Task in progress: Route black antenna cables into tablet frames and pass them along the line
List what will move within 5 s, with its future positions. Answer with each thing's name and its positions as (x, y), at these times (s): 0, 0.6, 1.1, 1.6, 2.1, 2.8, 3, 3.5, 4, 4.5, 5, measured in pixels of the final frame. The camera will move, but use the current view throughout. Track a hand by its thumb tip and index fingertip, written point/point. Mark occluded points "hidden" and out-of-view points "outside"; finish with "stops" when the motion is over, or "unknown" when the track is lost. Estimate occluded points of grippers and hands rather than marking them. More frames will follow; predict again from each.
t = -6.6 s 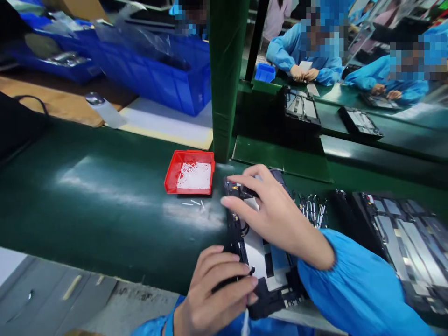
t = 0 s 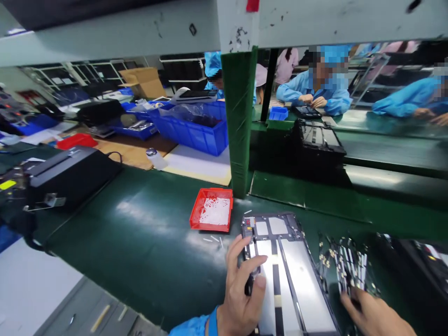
thin black antenna cable: hidden (381, 321) (335, 332) (297, 302) (299, 306) (283, 295) (276, 284) (265, 279) outside outside outside
small black pry stick: hidden hidden hidden hidden (283, 324) (273, 325) (272, 323) (271, 323) outside outside outside
left hand: (258, 276)/(263, 261) (282, 328)/(294, 317) outside outside (228, 328)/outside (253, 314)/(249, 317) (250, 317)/(249, 322) (252, 320)/(249, 325) (247, 319)/(249, 327) outside outside/(261, 304)
right hand: (345, 294)/(350, 307) (382, 298)/(375, 313) outside (284, 330)/(279, 324) (273, 324)/(268, 324) (271, 323)/(266, 329) (272, 320)/(267, 329) (270, 321)/(263, 327) outside/(251, 334) outside outside

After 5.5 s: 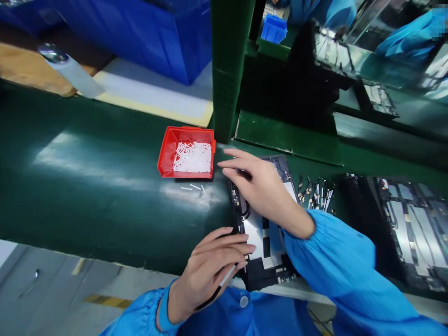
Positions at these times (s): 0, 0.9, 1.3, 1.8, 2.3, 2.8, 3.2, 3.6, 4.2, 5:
black tablet frame with silver panels: (266, 229) (266, 229) (266, 229) (266, 229) (266, 229) (266, 229) (266, 229) (266, 229) (266, 229) (273, 218)
thin black antenna cable: (227, 277) (247, 236) (249, 231) (252, 224) (251, 224) (251, 223) (251, 220) (253, 214) (256, 214) (248, 220)
left hand: (241, 260)/(247, 263) (246, 230)/(251, 228) (250, 228)/(255, 224) (257, 209)/(263, 208) (256, 207)/(262, 208) (257, 207)/(262, 207) (261, 209)/(258, 189) (246, 261)/(251, 215) (249, 215)/(258, 193) unknown
right hand: (227, 172)/(218, 163) (266, 256)/(256, 251) (264, 259)/(253, 254) (263, 255)/(253, 256) (262, 255)/(252, 256) (260, 255)/(252, 255) (260, 255)/(252, 255) (261, 252)/(252, 256) (246, 312)/(242, 253) (320, 258)/(313, 222)

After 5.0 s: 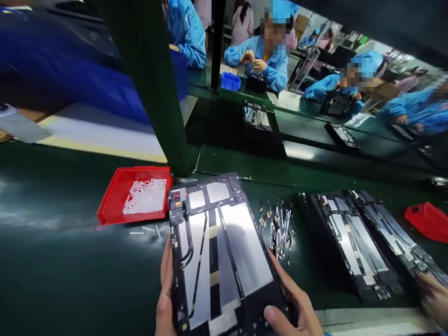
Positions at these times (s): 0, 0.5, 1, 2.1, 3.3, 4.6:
black tablet frame with silver panels: (223, 257) (263, 122) hidden (259, 120) stops
thin black antenna cable: hidden hidden hidden hidden (228, 283) (230, 266)
right hand: (268, 295)/(266, 252) (283, 137)/(280, 136) unknown

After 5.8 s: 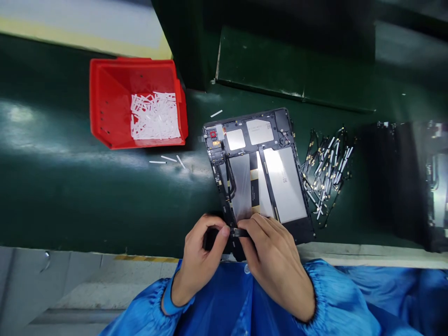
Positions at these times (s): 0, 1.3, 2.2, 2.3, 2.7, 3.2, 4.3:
thin black antenna cable: (233, 233) (224, 274) (242, 297) (238, 285) (215, 259) (238, 214) (242, 207)
left hand: (224, 228)/(226, 229) (228, 256)/(231, 254) (237, 255)/(245, 253) (236, 250)/(243, 253) (231, 245)/(232, 245) (234, 210)/(237, 210) (245, 193)/(251, 190)
right hand: (244, 233)/(237, 230) (234, 242)/(235, 238) (260, 329)/outside unknown

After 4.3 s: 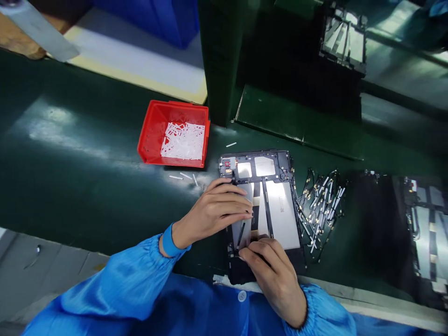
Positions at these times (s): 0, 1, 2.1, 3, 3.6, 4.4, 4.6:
black tablet frame with silver panels: (260, 211) (260, 211) (260, 211) (260, 211) (270, 220) hidden hidden
thin black antenna cable: (243, 229) (243, 220) (244, 217) (245, 217) (245, 219) hidden hidden
left hand: (248, 216)/(253, 214) (245, 210)/(251, 210) (237, 248)/(248, 204) (241, 205)/(230, 168) (227, 215)/(210, 182) (264, 221)/(266, 176) (264, 212)/(267, 177)
right hand: (250, 259)/(238, 252) (248, 256)/(238, 252) (259, 262)/(242, 255) (239, 322)/(243, 257) (318, 265)/(327, 223) unknown

